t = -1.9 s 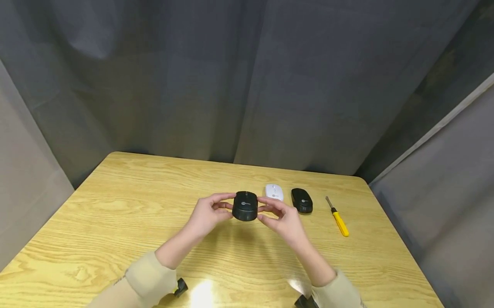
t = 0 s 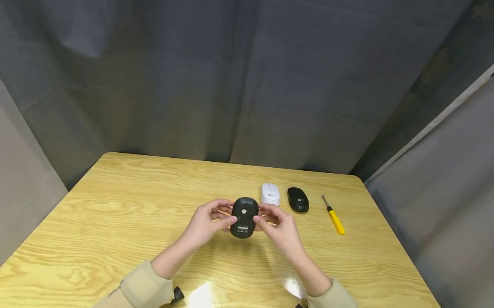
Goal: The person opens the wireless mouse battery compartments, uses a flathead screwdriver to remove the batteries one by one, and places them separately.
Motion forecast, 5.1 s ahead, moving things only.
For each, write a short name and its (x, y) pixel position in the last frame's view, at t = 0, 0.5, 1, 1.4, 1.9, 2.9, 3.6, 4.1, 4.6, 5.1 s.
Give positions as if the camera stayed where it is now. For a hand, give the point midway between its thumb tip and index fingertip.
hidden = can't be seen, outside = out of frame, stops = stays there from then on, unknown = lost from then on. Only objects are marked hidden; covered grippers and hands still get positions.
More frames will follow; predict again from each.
black wireless mouse: (244, 219) (242, 225) (241, 230) (241, 232) (241, 231) (237, 234) (227, 238) (223, 244) stops
black battery cover: (246, 202) (245, 207) (244, 212) (243, 214) (243, 213) (241, 204) (236, 188) (232, 189) (229, 192) (229, 194)
dark blue battery: hidden hidden hidden hidden hidden (244, 230) (232, 232) (229, 238) stops
left hand: (243, 210) (244, 212) (244, 217) (243, 218) (243, 217) (239, 220) (229, 225) (227, 230) stops
right hand: (261, 211) (259, 212) (256, 217) (253, 219) (252, 217) (251, 203) (246, 187) (242, 187) (238, 190) (240, 192)

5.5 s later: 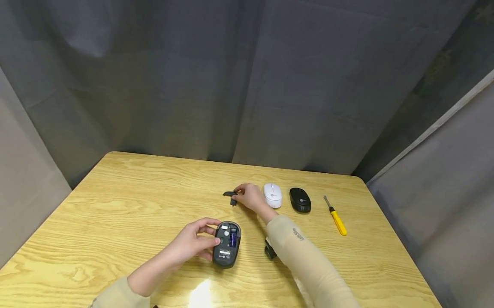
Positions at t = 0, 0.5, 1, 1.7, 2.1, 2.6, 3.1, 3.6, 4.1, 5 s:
black wireless mouse: (227, 244) (227, 242) (227, 237) (229, 234) (231, 238) (233, 244) (236, 233) (239, 221) (238, 215) (233, 218)
dark blue battery: (233, 239) (233, 236) (234, 231) (235, 227) (238, 234) (241, 241) (243, 232) (247, 222) (246, 219) (240, 221)
left hand: (230, 229) (230, 228) (230, 222) (231, 219) (235, 223) (238, 228) (235, 223) (238, 222) (242, 216) (240, 218)
right hand: (241, 193) (244, 188) (248, 184) (246, 203) (243, 218) (244, 227) (250, 218) (257, 210) stops

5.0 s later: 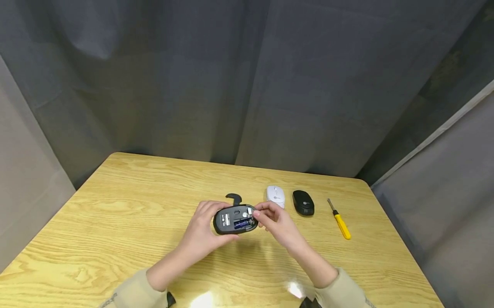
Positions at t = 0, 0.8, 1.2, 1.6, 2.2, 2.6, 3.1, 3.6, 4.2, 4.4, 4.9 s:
black wireless mouse: (235, 220) (226, 225) (224, 224) stops
yellow-handled flathead screwdriver: (339, 219) (339, 219) (339, 219) (339, 219) (339, 219) (339, 219) (339, 219) (338, 218) (338, 207) (338, 204) (334, 194)
dark blue battery: (242, 223) (232, 231) (230, 228) stops
left hand: (243, 220) (233, 226) (231, 225) stops
right hand: (261, 210) (300, 201) (321, 202) (334, 206) (342, 214) (344, 217) (342, 217) (342, 216) (341, 203) (340, 199) (337, 192)

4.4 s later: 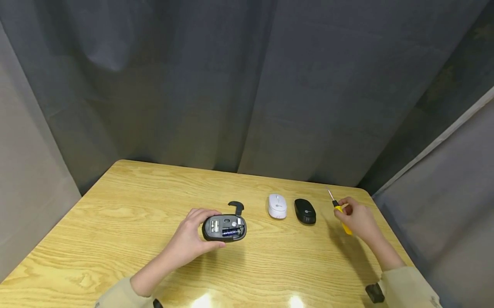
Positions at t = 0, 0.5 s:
yellow-handled flathead screwdriver: (339, 210) (335, 200)

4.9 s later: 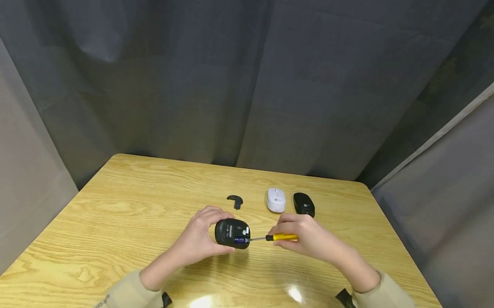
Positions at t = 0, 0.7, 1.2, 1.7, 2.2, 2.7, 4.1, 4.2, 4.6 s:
black wireless mouse: (232, 233) (230, 228) (230, 222) (233, 219) (234, 218) (232, 218) (225, 221) stops
yellow-handled flathead screwdriver: (276, 237) (280, 232) (278, 227) (276, 225) (279, 225) (284, 221) (301, 226) stops
dark blue battery: (240, 240) (237, 233) (235, 225) (238, 221) (239, 219) (239, 220) (232, 224) stops
left hand: (243, 233) (237, 226) (235, 219) (238, 216) (239, 215) (238, 215) (231, 219) stops
right hand: (279, 239) (282, 233) (279, 228) (277, 225) (279, 224) (285, 220) (302, 225) stops

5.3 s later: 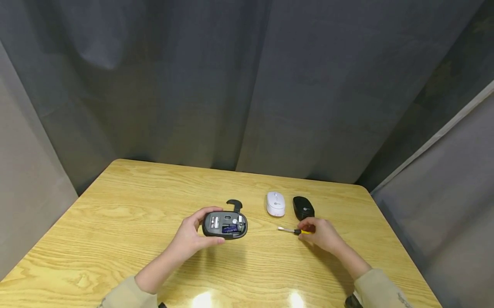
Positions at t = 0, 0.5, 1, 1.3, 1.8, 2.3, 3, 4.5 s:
black wireless mouse: (225, 225) (226, 225) (228, 225) (230, 225) (230, 226) (232, 228) (233, 227) (210, 196)
dark blue battery: (231, 228) (232, 228) (234, 229) (236, 229) (237, 230) (239, 231) (240, 230) (259, 202)
left hand: (231, 223) (232, 222) (234, 223) (236, 224) (237, 224) (239, 225) (239, 224) (218, 194)
right hand: (305, 229) (303, 218) (296, 208) (287, 208) (268, 217) (254, 228) (254, 230) (273, 202)

